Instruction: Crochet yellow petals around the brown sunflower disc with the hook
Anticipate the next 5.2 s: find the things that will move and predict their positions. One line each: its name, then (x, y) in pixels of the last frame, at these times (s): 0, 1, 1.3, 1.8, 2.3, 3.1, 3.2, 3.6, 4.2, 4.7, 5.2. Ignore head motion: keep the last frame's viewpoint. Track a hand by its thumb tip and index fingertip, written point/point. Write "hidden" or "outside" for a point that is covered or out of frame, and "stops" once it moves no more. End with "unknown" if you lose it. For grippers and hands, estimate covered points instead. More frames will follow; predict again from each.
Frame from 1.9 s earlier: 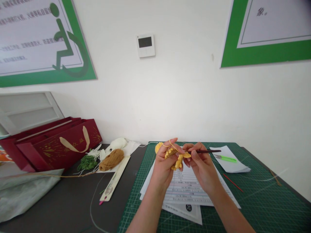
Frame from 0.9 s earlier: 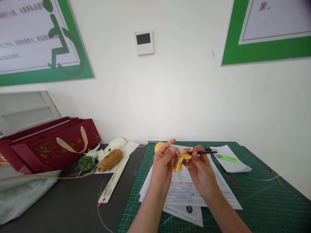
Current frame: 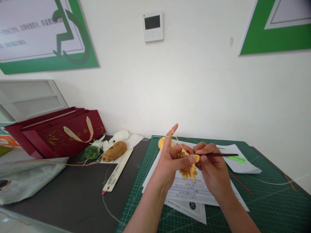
crocheted sunflower with yellow petals: (188, 164) (187, 170) (188, 171) (189, 172) (186, 165) (185, 161) (185, 161) (185, 161) (185, 164) (185, 163) (185, 161)
dark-handled crochet hook: (217, 155) (212, 149) (212, 149) (209, 149) (202, 148) (211, 148) (211, 148) (209, 149) (217, 146) (231, 156) (223, 177)
left hand: (199, 161)/(174, 126) (199, 178)/(193, 135) (199, 180)/(198, 142) (198, 182)/(202, 150) (196, 168)/(184, 129) (191, 160)/(172, 126) (191, 161)/(174, 127) (192, 162)/(176, 128) (191, 163)/(183, 133) (192, 162)/(183, 134) (191, 159)/(180, 132)
right hand: (201, 155)/(200, 156) (207, 148)/(206, 155) (206, 147)/(206, 156) (203, 148)/(203, 157) (196, 146)/(198, 156) (196, 149)/(197, 149) (196, 148)/(197, 149) (199, 148)/(199, 150) (207, 151)/(206, 151) (206, 156)/(205, 158) (197, 160)/(196, 162)

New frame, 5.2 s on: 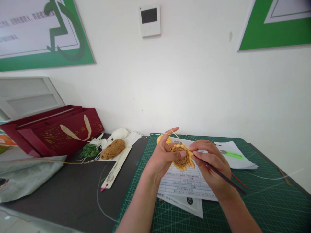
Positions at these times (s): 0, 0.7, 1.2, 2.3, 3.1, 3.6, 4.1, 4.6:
crocheted sunflower with yellow petals: (182, 157) (179, 151) (179, 154) (184, 154) (181, 156) (182, 158) (182, 161) (186, 156)
dark-handled crochet hook: (219, 173) (221, 160) (207, 144) (206, 145) (208, 149) (208, 146) (206, 144) (207, 144)
left hand: (188, 155)/(177, 129) (189, 153)/(173, 125) (188, 155)/(178, 128) (179, 139)/(181, 134) (194, 152)/(174, 126) (195, 157)/(177, 126) (191, 168)/(191, 134) (200, 159)/(171, 124)
right hand: (194, 156)/(193, 158) (197, 151)/(196, 153) (199, 142)/(200, 149) (198, 144)/(194, 146) (193, 148)/(194, 150) (199, 147)/(198, 151) (200, 143)/(199, 151) (196, 142)/(194, 146)

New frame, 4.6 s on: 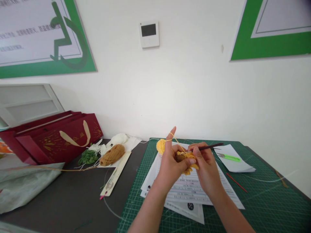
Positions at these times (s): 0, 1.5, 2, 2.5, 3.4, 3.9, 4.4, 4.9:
crocheted sunflower with yellow petals: (186, 161) (189, 164) (189, 165) (188, 166) (189, 167) (187, 167) (186, 165) (181, 162)
dark-handled crochet hook: (206, 148) (208, 146) (209, 146) (215, 145) (213, 144) (211, 143) (207, 144) (201, 145)
left hand: (199, 163)/(171, 129) (191, 158)/(181, 134) (191, 158)/(181, 137) (191, 158)/(181, 139) (191, 159)/(182, 140) (190, 158)/(182, 141) (188, 156)/(180, 139) (176, 142)/(178, 139)
right hand: (195, 147)/(193, 150) (199, 147)/(197, 148) (201, 146)/(199, 149) (204, 149)/(202, 150) (202, 146)/(200, 148) (203, 146)/(201, 148) (197, 145)/(196, 148) (190, 146)/(187, 145)

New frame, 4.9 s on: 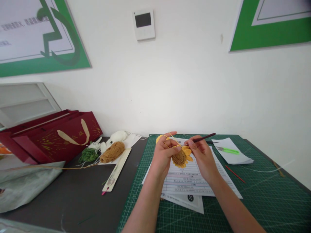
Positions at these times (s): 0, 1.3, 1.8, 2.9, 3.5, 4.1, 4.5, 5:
crocheted sunflower with yellow petals: (180, 157) (181, 156) (181, 155) (179, 137) (179, 134) (178, 135) (177, 132) (179, 136)
dark-handled crochet hook: (199, 139) (211, 144) (200, 154) (226, 132) (213, 133) (209, 132) (214, 136) (217, 136)
left hand: (174, 137)/(176, 134) (175, 138)/(176, 133) (181, 144)/(159, 125) (128, 94)/(124, 117) (152, 122)/(149, 131) (160, 111)/(163, 109) (176, 113)/(174, 119) (158, 99)/(159, 107)
right hand: (189, 140)/(186, 140) (194, 139)/(191, 135) (183, 145)/(181, 144) (184, 109)/(188, 122) (181, 111)/(180, 122) (180, 113)/(178, 122) (180, 113)/(181, 118) (182, 110)/(183, 120)

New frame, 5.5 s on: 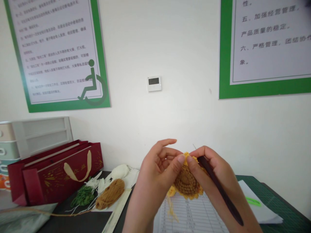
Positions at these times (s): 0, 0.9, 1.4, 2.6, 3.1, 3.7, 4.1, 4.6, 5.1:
crocheted sunflower with yellow petals: (187, 179) (185, 184) (185, 187) (188, 187) (188, 187) (188, 184) (188, 185) (187, 185) (184, 182)
left hand: (183, 153)/(177, 145) (184, 153)/(182, 160) (185, 155)/(184, 164) (178, 156)/(176, 162) (174, 154)/(171, 159) (169, 146)/(167, 151) (161, 146)/(152, 133) (169, 152)/(179, 148) (187, 155)/(172, 137)
right hand: (183, 158)/(188, 162) (183, 157)/(185, 164) (183, 158)/(185, 166) (185, 154)/(187, 166) (185, 154)/(186, 165) (187, 153)/(187, 163) (187, 153)/(188, 164) (188, 153)/(188, 164) (185, 154)/(182, 157)

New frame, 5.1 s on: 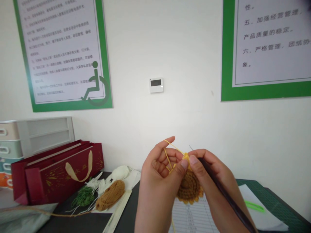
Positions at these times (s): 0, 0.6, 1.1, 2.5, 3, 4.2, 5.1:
crocheted sunflower with yellow petals: (188, 184) (187, 193) (187, 189) (189, 193) (190, 196) (190, 200) (189, 200)
dark-handled crochet hook: (222, 189) (247, 161) (246, 160) (229, 149) (222, 151) (224, 155) (224, 155)
left hand: (191, 158)/(175, 138) (194, 163)/(178, 139) (195, 164)/(178, 140) (197, 171)/(178, 138) (196, 173)/(176, 136) (194, 169)/(174, 135) (199, 168)/(174, 133)
right hand: (188, 156)/(185, 159) (223, 158)/(214, 164) (215, 157)/(207, 163) (213, 147)/(210, 166) (209, 146)/(209, 169) (210, 147)/(209, 167) (210, 149)/(207, 166)

